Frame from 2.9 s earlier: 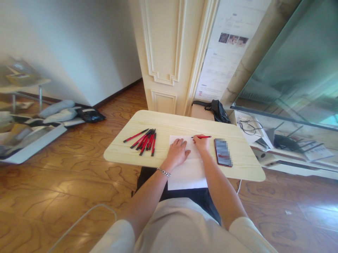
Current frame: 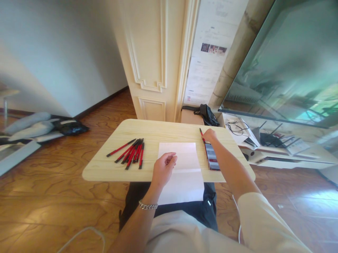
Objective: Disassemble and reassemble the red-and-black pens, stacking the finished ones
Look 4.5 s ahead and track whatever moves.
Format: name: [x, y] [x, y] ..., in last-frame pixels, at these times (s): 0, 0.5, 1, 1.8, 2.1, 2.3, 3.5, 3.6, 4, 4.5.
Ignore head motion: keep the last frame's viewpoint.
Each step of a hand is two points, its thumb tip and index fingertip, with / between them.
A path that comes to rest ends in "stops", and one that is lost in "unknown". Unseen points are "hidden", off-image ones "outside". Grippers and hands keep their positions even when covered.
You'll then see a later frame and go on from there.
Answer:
red-and-black pen (barrel): [142, 155] [142, 155] [142, 155] [142, 151] [155, 153] [174, 162] [179, 167] [181, 168] [179, 164] [178, 163]
black pen grip tip: hidden hidden hidden hidden [156, 145] [175, 154] [176, 153] [177, 153] [179, 148] [180, 153]
left hand: [176, 158]/[176, 155] [165, 156]/[164, 154] [140, 160]/[140, 162] [142, 156]/[139, 158] [156, 158]/[153, 163] [174, 165]/[171, 167] [168, 164]/[168, 169] [170, 164]/[169, 168] [175, 163]/[176, 165] [182, 163]/[182, 168]
right hand: [202, 136]/[205, 135] [202, 137]/[207, 135] [194, 133]/[196, 136] [190, 157]/[189, 158] [185, 165]/[184, 162] [184, 166]/[184, 162] [174, 156]/[180, 156] [175, 156]/[180, 156] [178, 150]/[177, 156] [181, 150]/[177, 154]

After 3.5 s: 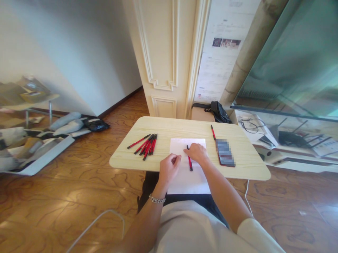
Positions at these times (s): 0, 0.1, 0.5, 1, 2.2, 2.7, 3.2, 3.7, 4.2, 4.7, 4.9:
red-and-black pen (barrel): [190, 160] [191, 161] [191, 157] [190, 155] [190, 165] [189, 165] [190, 165] [190, 165] [186, 170] [182, 169] [182, 169]
thin pen ink refill: hidden hidden hidden hidden hidden hidden hidden hidden [188, 151] [181, 151] [183, 151]
left hand: [180, 156]/[180, 161] [182, 156]/[181, 160] [186, 155]/[187, 157] [193, 155]/[193, 160] [191, 157]/[194, 161] [192, 157]/[193, 158] [192, 157]/[192, 157] [192, 158]/[193, 156] [189, 161]/[190, 158] [183, 160]/[184, 157] [184, 159]/[186, 157]
right hand: [185, 150]/[191, 150] [186, 150]/[191, 151] [190, 143]/[188, 150] [192, 143]/[188, 148] [192, 146]/[190, 148] [191, 146]/[189, 146] [191, 146]/[188, 147] [191, 146]/[189, 145] [192, 138]/[191, 138] [183, 149]/[185, 152] [186, 145]/[185, 150]

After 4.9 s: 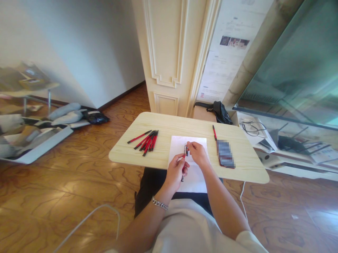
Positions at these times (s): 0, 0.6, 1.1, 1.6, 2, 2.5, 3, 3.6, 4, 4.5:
red-and-black pen (barrel): [183, 167] [184, 168] [187, 169] [186, 170] [188, 169] [190, 168] [190, 168] [191, 161] [203, 152] [202, 152]
thin pen ink refill: [185, 150] [186, 151] [189, 153] [195, 151] stops
left hand: [185, 158]/[187, 156] [186, 159]/[187, 157] [189, 159]/[190, 158] [189, 161]/[190, 158] [191, 158]/[189, 160] [192, 159]/[190, 162] [192, 160]/[192, 158] [192, 155]/[191, 156] [194, 157]/[191, 155] [187, 157]/[186, 156]
right hand: [188, 143]/[187, 149] [191, 148]/[193, 152] [189, 151]/[188, 154] [194, 148]/[195, 150] [194, 154]/[187, 156] [193, 157]/[188, 158] [199, 150]/[197, 152] [193, 163]/[194, 160] [202, 152]/[202, 151] [205, 150]/[204, 150]

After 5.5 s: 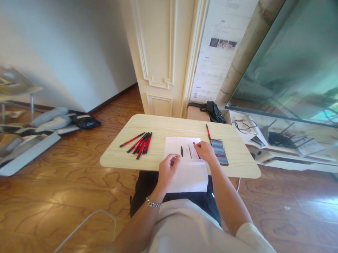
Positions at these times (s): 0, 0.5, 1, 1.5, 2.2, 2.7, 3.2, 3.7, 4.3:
red-and-black pen (barrel): [197, 150] [188, 153] [180, 155] [181, 156] [184, 159] stops
thin pen ink refill: [190, 151] [190, 151] [190, 151] [190, 151] [190, 151] [190, 151] [188, 148] [195, 138] [187, 146]
left hand: [180, 158]/[180, 158] [190, 154]/[190, 153] [182, 156]/[184, 156] [184, 158]/[185, 155] [186, 161]/[188, 158] [186, 161]/[188, 159] [185, 160]/[186, 158] stops
right hand: [195, 145]/[196, 149] [191, 148]/[188, 148] [194, 151]/[192, 150] [194, 150]/[193, 150] [192, 150]/[189, 150] [192, 150]/[188, 148] [189, 148]/[191, 149] [198, 134]/[197, 133] [188, 147]/[186, 147]

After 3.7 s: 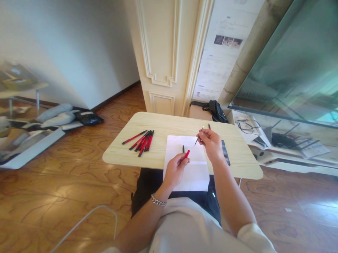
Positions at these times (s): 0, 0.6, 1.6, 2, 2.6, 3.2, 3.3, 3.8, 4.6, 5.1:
black pen grip tip: [183, 149] [183, 149] [183, 149] [183, 149] [183, 149] [183, 149] [183, 149] [183, 148] [194, 136] [191, 142]
thin pen ink refill: [199, 137] [190, 145] [186, 145] [190, 145] [190, 146] [191, 146] [190, 146] [185, 144] [190, 145] [189, 148]
small pen spring: hidden hidden [189, 147] [193, 138] [192, 142] [192, 142] [191, 144] hidden hidden hidden
right hand: [201, 134]/[199, 132] [190, 146]/[188, 146] [190, 145]/[189, 146] [195, 135]/[193, 135] [194, 139]/[193, 138] [195, 138]/[194, 137] [193, 140]/[192, 139] [185, 146]/[186, 148] [197, 132]/[195, 130] [193, 137]/[192, 135]

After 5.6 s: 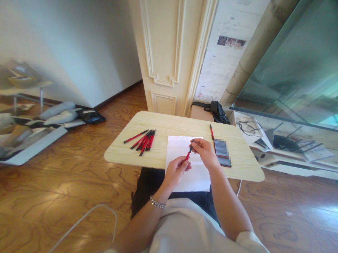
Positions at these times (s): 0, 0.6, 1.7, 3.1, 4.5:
red-and-black pen (barrel): [186, 160] [188, 163] [189, 162] [191, 162] [183, 153]
black pen grip tip: [191, 148] [191, 150] [193, 150] [194, 152] [175, 143]
left hand: [189, 161]/[190, 159] [191, 163]/[193, 162] [193, 164]/[191, 162] [194, 165]/[192, 164] [187, 154]/[185, 152]
right hand: [193, 144]/[191, 142] [193, 146]/[190, 146] [193, 147]/[194, 149] [199, 146]/[193, 146] [197, 151]/[193, 151]

